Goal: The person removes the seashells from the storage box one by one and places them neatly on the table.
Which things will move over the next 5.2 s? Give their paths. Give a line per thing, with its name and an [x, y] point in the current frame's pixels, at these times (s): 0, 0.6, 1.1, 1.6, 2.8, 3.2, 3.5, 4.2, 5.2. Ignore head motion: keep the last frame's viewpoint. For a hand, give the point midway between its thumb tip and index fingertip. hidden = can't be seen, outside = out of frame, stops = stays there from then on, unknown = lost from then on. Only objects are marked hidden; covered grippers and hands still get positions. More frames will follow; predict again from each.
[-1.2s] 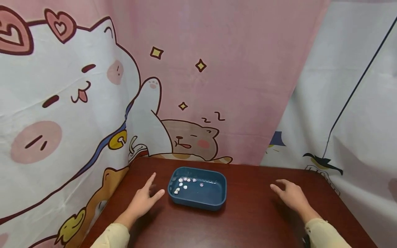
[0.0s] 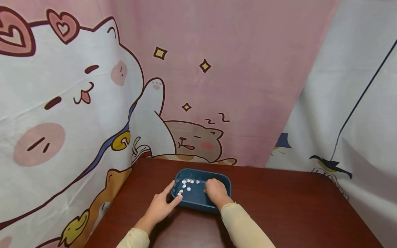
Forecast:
right hand: [209, 192] [210, 192] [209, 187] [243, 183] [240, 200] [242, 181] [229, 165] [185, 195] [190, 199]

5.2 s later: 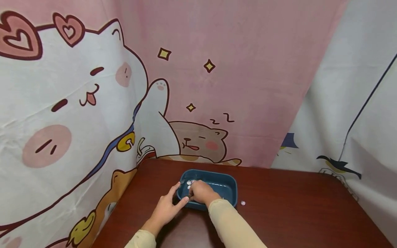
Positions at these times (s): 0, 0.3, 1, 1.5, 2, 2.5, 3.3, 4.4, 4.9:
right hand: [195, 200] [213, 200] [216, 195] [217, 195] [222, 195] [221, 192] [219, 199] stops

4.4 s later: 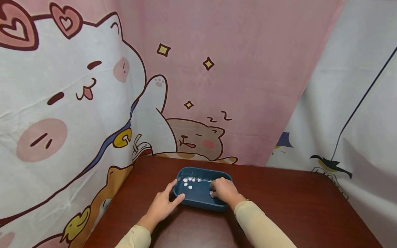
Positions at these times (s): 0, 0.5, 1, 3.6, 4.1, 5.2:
right hand: [215, 193] [215, 194] [214, 197] [245, 166] [186, 194] [212, 188]

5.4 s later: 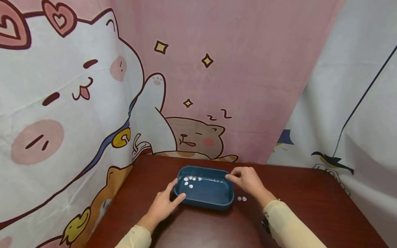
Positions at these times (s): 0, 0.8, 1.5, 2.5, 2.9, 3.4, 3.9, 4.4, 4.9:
small white seashell: [227, 176] [253, 199] [250, 199] stops
right hand: [232, 181] [258, 203] [253, 201] [253, 202] [253, 201] [253, 201] [250, 181] [204, 182] [204, 183]

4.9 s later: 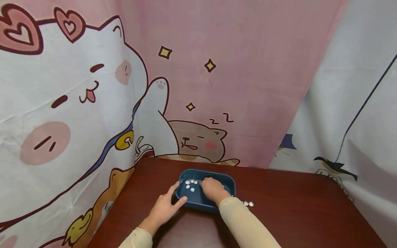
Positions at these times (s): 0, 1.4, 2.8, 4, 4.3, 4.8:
small white seashell: hidden [210, 189] [257, 205] stops
right hand: [205, 186] [215, 191] [260, 207] [263, 206] [261, 198] [200, 188]

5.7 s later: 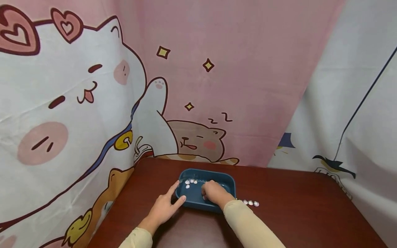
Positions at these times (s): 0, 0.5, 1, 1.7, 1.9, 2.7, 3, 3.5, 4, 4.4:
small white seashell: [201, 194] [206, 197] [208, 198] [209, 197] [210, 197] [212, 191] [213, 188] [262, 198] [262, 205] [262, 205]
right hand: [208, 198] [208, 197] [211, 199] [212, 196] [213, 196] [212, 200] [218, 191] [265, 200] [267, 208] [266, 208]

